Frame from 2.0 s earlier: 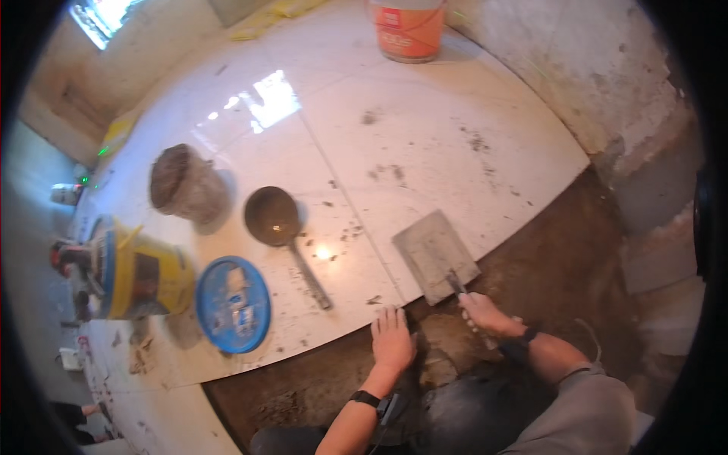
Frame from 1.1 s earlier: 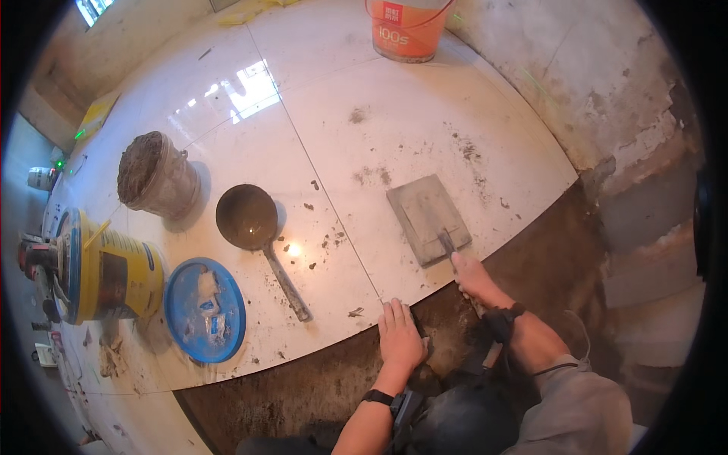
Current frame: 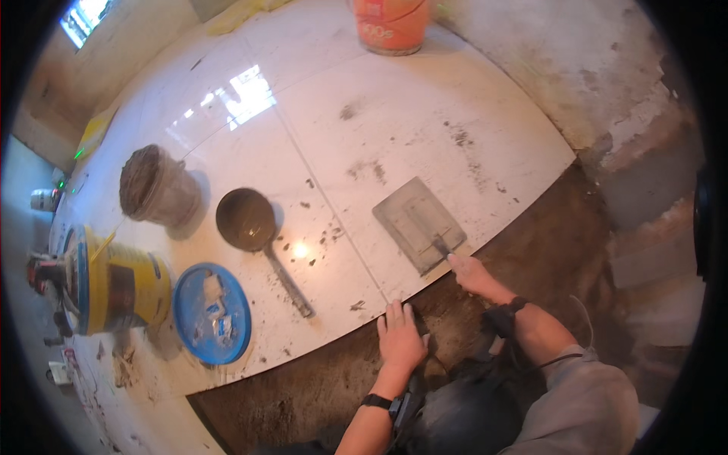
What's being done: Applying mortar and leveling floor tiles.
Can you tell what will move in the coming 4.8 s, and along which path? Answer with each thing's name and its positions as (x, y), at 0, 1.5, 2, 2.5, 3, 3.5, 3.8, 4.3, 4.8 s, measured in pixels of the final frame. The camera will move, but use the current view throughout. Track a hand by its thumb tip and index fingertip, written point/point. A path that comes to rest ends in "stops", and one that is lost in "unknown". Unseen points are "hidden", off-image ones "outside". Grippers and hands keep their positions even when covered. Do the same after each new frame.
flat gray tile-beating paddle: (422, 227) (422, 186) (427, 174) (438, 165) (446, 152) (446, 152) (445, 152) (430, 166) (429, 169)
left hand: (426, 334)/(404, 304) (412, 338)/(392, 307) (413, 336)/(395, 306) (413, 335)/(396, 306) (414, 338)/(399, 309) (414, 338)/(399, 309) (384, 364)/(373, 348) (255, 374)/(246, 364) (254, 429)/(244, 414)
right hand: (449, 257)/(454, 269) (452, 232)/(452, 253) (450, 217)/(451, 239) (463, 200)/(463, 215) (407, 186)/(412, 195) (420, 199)/(425, 206) (477, 187)/(489, 185) (457, 207)/(459, 220) (510, 304)/(516, 305)

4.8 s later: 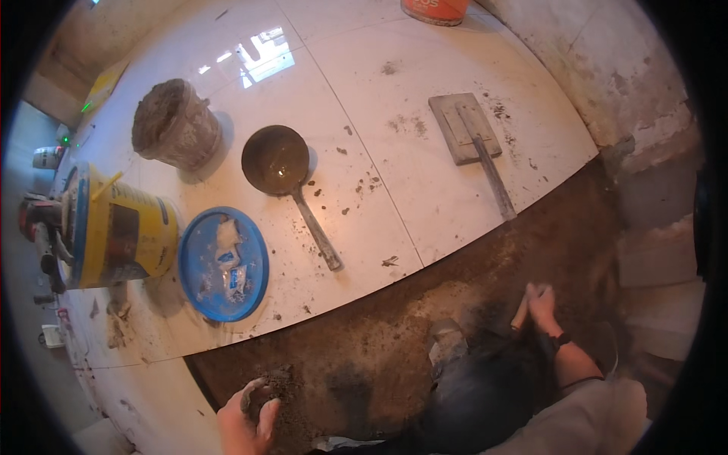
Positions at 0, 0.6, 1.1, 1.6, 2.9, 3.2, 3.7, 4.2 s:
notched trowel with wooden handle: (519, 313) (512, 294) (354, 178) stops
red plastic water scoop: hidden hidden hidden hidden outside outside outside (447, 4)
left hand: (272, 401)/(260, 382) (267, 429)/(250, 397) (311, 443)/(302, 428) outside unknown
right hand: (530, 281)/(535, 284) (529, 284)/(534, 269) (421, 191)/(422, 181) unknown

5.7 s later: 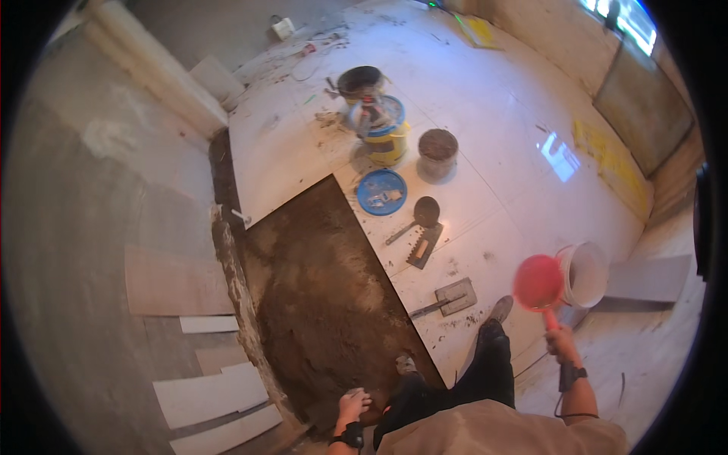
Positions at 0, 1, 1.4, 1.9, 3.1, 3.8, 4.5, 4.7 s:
red plastic water scoop: (539, 284) (369, 322) (290, 300) (413, 336) (369, 351) (393, 344) (401, 337) (444, 333)
left hand: (362, 391)/(363, 391) (356, 432)/(359, 431) (340, 421)/(347, 421) (339, 433)/(343, 432) (327, 429)/(332, 428) (332, 436)/(337, 437) (330, 441)/(333, 440) (330, 432)/(332, 433)
right hand: (547, 334)/(550, 332) (409, 343)/(406, 339) (339, 327)/(338, 324) (446, 357)/(436, 352) (384, 363)/(388, 366) (414, 359)/(423, 363) (398, 343)/(398, 339) (458, 344)/(463, 347)

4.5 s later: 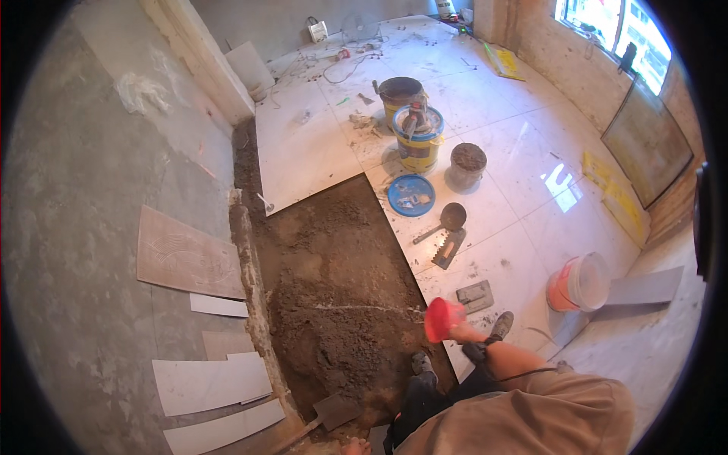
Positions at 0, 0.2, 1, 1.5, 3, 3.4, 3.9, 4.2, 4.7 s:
red plastic water scoop: (444, 320) (480, 319) (608, 284) (589, 271) hidden hidden hidden hidden hidden
small white mortar bucket: (466, 164) (466, 164) (466, 164) (466, 164) (466, 164) (466, 164) (465, 163) (448, 160) (378, 236)
left hand: (350, 436)/(351, 436) (351, 426)/(352, 428) (447, 336)/(441, 334) (423, 354)/(419, 355) (384, 229)/(383, 237) (396, 227)/(394, 237) (397, 257)/(398, 268) (402, 282)/(406, 291) (368, 272)/(378, 275)
right hand: (437, 328)/(436, 325) (489, 331)/(493, 335) (607, 300)/(602, 302) (559, 283)/(556, 289) (498, 187)/(490, 200) (496, 192)/(487, 199) (470, 155)/(470, 160) (458, 150)/(460, 152) (370, 196)/(382, 204)

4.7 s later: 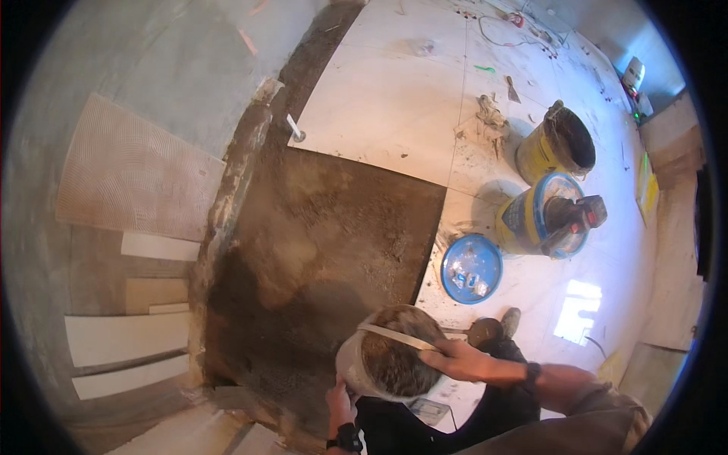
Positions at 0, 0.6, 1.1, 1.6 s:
small white mortar bucket: (390, 354) (344, 300) (356, 281) (361, 295)
left hand: (346, 372)/(355, 374) (321, 340)/(318, 345) (346, 306)/(346, 304) (323, 314)/(336, 310)
right hand: (424, 353)/(429, 356) (364, 277)/(372, 284) (377, 266)/(386, 266) (365, 278)/(369, 271)

